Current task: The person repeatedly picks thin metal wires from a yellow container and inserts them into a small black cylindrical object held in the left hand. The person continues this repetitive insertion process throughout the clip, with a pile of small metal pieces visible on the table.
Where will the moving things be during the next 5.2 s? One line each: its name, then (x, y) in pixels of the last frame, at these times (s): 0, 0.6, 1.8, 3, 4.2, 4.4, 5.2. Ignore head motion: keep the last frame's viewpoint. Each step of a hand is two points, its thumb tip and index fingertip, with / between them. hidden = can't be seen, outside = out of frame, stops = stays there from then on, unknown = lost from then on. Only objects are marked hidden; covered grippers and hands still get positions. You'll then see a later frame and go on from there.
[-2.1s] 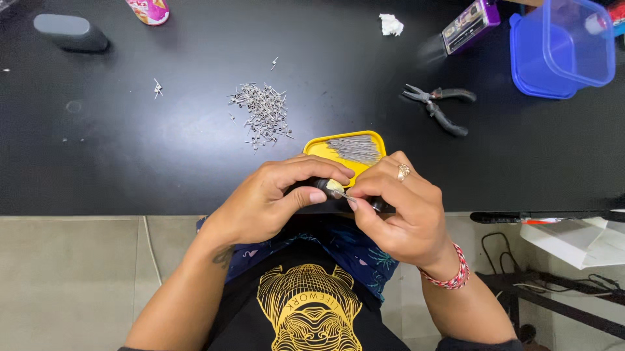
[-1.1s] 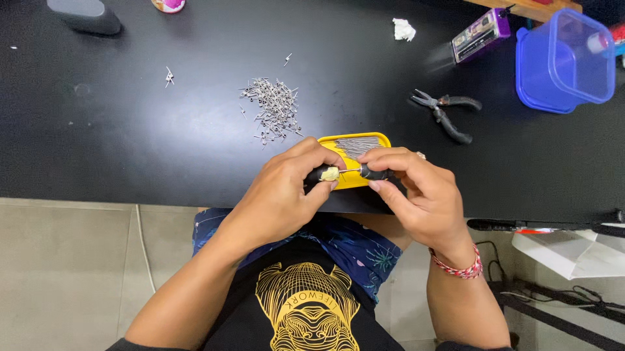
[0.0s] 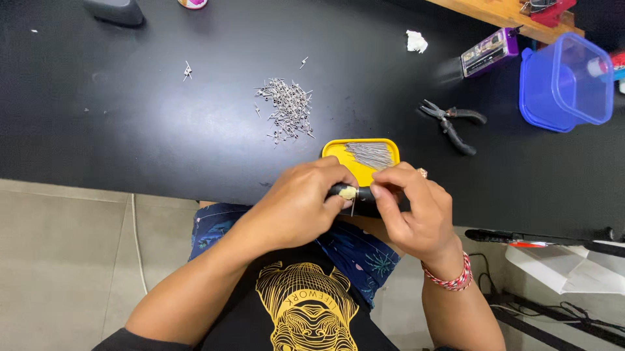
black tool with yellow tip and metal pin: (338, 191) (340, 184) (351, 180) (298, 154) (325, 178) (328, 178) (346, 182)
black cylindrical winding tool: (367, 194) (376, 183) (375, 177) (401, 168) (377, 188) (384, 178) (370, 181)
thin metal wire: (353, 205) (357, 186) hidden hidden hidden hidden hidden
left hand: (345, 199)/(350, 189) (343, 194)/(350, 180) (343, 179)/(367, 174) (318, 167)/(316, 141) (338, 185)/(353, 172) (334, 186)/(349, 172) (345, 188)/(358, 175)
right hand: (370, 190)/(371, 178) (376, 191)/(372, 175) (379, 173)/(377, 181) (385, 159)/(387, 160) (369, 195)/(369, 184) (382, 187)/(384, 173) (381, 179)/(369, 185)

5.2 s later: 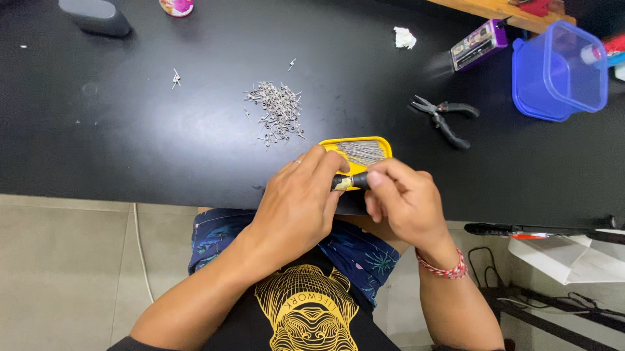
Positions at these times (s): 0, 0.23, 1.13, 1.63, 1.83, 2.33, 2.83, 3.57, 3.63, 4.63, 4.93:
black tool with yellow tip and metal pin: (338, 182) (344, 183) (345, 175) (319, 165) (274, 141) (306, 171) (337, 189) (322, 184) (320, 181) (339, 186) (343, 184)
black cylindrical winding tool: (362, 180) (368, 181) (371, 172) (432, 150) (403, 170) (397, 178) (388, 209) (372, 203) (371, 188) (369, 183) (367, 184)
thin metal wire: (352, 181) (350, 192) (353, 173) (356, 157) hidden hidden hidden hidden hidden hidden hidden
thin metal wire: hidden hidden hidden hidden hidden hidden (359, 199) (346, 186) (343, 180) (354, 186) (348, 194)
left hand: (337, 188)/(349, 175) (339, 181)/(355, 177) (342, 173)/(358, 170) (338, 175)/(337, 152) (297, 153)/(281, 144) (323, 185)/(328, 159) (340, 199)/(363, 183) (338, 191)/(349, 178) (334, 188)/(345, 175) (342, 195)/(350, 177) (340, 183)/(352, 180)
right hand: (372, 177)/(361, 184) (371, 180)/(367, 188) (368, 174)/(368, 171) (418, 157)/(428, 150) (387, 160)/(384, 161) (380, 168)/(383, 172) (372, 197)/(372, 204) (356, 194)/(356, 190) (361, 194)/(363, 185) (373, 184)/(365, 183) (368, 187)/(369, 189)

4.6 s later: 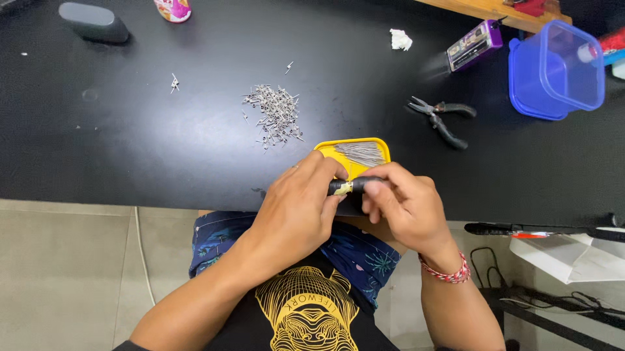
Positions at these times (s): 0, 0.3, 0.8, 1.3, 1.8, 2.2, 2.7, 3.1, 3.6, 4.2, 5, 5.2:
black tool with yellow tip and metal pin: (336, 187) (340, 185) (339, 181) (342, 179) (313, 165) (246, 143) (334, 187) (338, 192) (319, 183) (332, 188) (338, 178) (348, 181)
black cylindrical winding tool: (366, 183) (364, 184) (364, 179) (367, 178) (435, 152) (384, 168) (395, 205) (388, 213) (373, 197) (365, 187) (365, 178) (368, 182)
thin metal wire: (352, 186) (346, 195) (347, 179) (351, 178) (351, 157) hidden hidden hidden hidden hidden hidden hidden
thin metal wire: hidden hidden hidden hidden hidden hidden (362, 197) (361, 201) (341, 183) (348, 202) (350, 177) (353, 181)
left hand: (339, 196)/(347, 178) (337, 184)/(350, 180) (337, 181)/(347, 179) (339, 180)/(350, 174) (335, 175)/(334, 154) (268, 147)/(252, 141) (337, 196)/(354, 177) (341, 200)/(361, 186) (334, 189)/(344, 176) (334, 196)/(343, 184) (335, 181)/(352, 170) (338, 180)/(356, 179)
right hand: (370, 185)/(362, 183) (365, 188)/(366, 189) (359, 185)/(362, 168) (357, 181)/(364, 169) (420, 160)/(430, 144) (372, 164)/(373, 162) (378, 191)/(379, 195) (367, 200)/(366, 204) (357, 193)/(357, 184) (364, 195)/(366, 185) (366, 177)/(367, 179) (379, 165)/(365, 191)

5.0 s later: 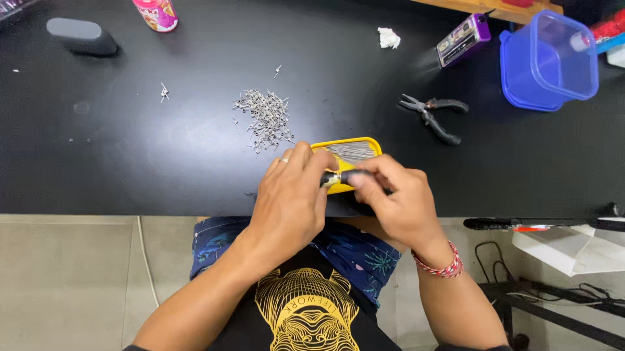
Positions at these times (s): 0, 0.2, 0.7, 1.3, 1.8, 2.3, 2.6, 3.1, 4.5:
black tool with yellow tip and metal pin: (328, 178) (338, 181) (337, 176) (298, 164) (281, 163) (327, 192) (324, 189) (313, 184) (331, 178)
black cylindrical winding tool: (355, 177) (358, 181) (360, 175) (421, 155) (380, 168) (383, 210) (381, 210) (368, 184) (357, 178)
thin metal wire: (340, 177) (343, 181) (343, 175) (334, 155) hidden hidden hidden hidden hidden
thin metal wire: hidden hidden hidden hidden hidden (350, 200) (348, 196) (335, 182) (343, 178)
left hand: (325, 181)/(341, 170) (328, 181)/(346, 178) (327, 178)/(345, 174) (315, 172)/(318, 153) (301, 173)/(297, 148) (330, 200)/(351, 184) (331, 200)/(348, 185) (323, 190)/(336, 176) (325, 183)/(344, 168)
right hand: (356, 176)/(357, 179) (367, 163)/(357, 190) (358, 175)/(363, 186) (403, 155)/(413, 145) (368, 163)/(368, 163) (361, 200)/(366, 206) (359, 198)/(356, 200) (357, 192)/(358, 183) (359, 175)/(363, 183)

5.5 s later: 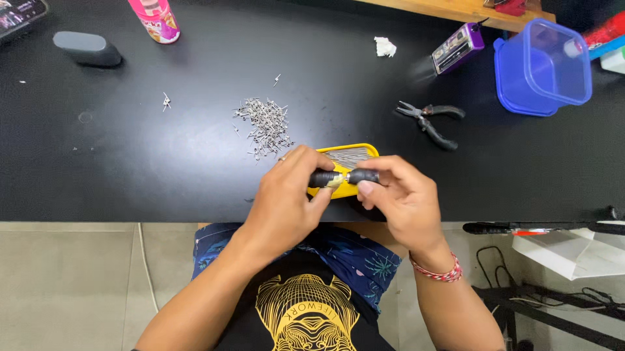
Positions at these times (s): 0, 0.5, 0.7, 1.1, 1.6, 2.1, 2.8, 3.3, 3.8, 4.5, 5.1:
black tool with yellow tip and metal pin: (323, 179) (243, 153) (251, 151) (311, 183) (323, 195) (315, 193) (318, 189) (325, 191) (328, 184) (332, 181) (295, 167)
black cylindrical winding tool: (364, 176) (386, 176) (377, 174) (391, 199) (377, 213) (367, 211) (358, 183) (355, 187) (356, 181) (357, 179) (418, 158)
thin metal wire: hidden hidden hidden (357, 196) (346, 201) (339, 195) (340, 186) (340, 188) (339, 183) (340, 180) (330, 157)
left hand: (326, 186)/(331, 168) (267, 158)/(246, 154) (273, 153)/(262, 144) (321, 196)/(330, 175) (326, 203)/(347, 189) (335, 201)/(341, 184) (326, 196)/(334, 183) (326, 200)/(333, 185) (324, 190)/(334, 177) (330, 180)/(344, 177) (315, 174)/(314, 158)
right hand: (362, 183)/(359, 171) (369, 169)/(369, 167) (364, 167)/(363, 166) (369, 185)/(372, 190) (356, 199)/(355, 204) (344, 196)/(339, 195) (359, 188)/(348, 193) (358, 194)/(353, 179) (357, 183)/(358, 186) (353, 183)/(356, 176) (397, 158)/(404, 151)

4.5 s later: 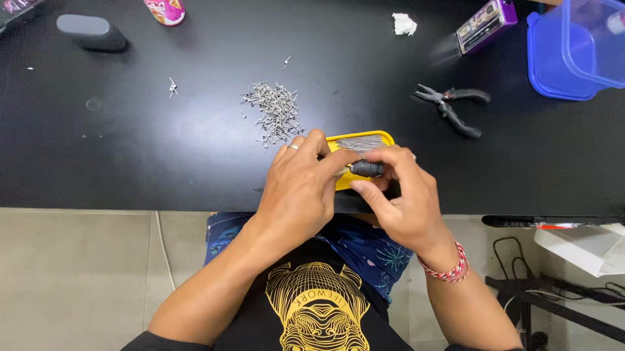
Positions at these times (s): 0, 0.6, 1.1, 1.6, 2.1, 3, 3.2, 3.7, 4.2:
black tool with yellow tip and metal pin: (341, 171) (302, 156) (276, 153) (335, 191) (324, 185) (331, 185) (335, 182) (338, 176) (336, 172)
black cylindrical winding tool: (367, 169) (435, 147) (396, 166) (390, 208) (379, 201) (367, 185) (365, 180) (363, 175) (367, 170)
thin metal wire: (350, 169) (339, 145) hidden hidden hidden hidden hidden hidden hidden
thin metal wire: hidden hidden hidden (357, 201) (349, 186) (348, 202) (349, 198) (346, 185) (349, 171)
left hand: (339, 169)/(354, 166) (323, 163)/(322, 146) (299, 164)/(293, 134) (337, 196)/(360, 185) (345, 194)/(346, 178) (335, 192)/(343, 181) (335, 190)/(342, 176) (335, 177)/(346, 171) (336, 175)/(350, 166)
right hand: (363, 173)/(367, 165) (411, 147)/(419, 139) (380, 157)/(380, 158) (366, 200)/(366, 202) (354, 190)/(350, 188) (363, 188)/(362, 175) (366, 190)/(364, 170) (359, 182)/(364, 165) (362, 176)/(365, 170)

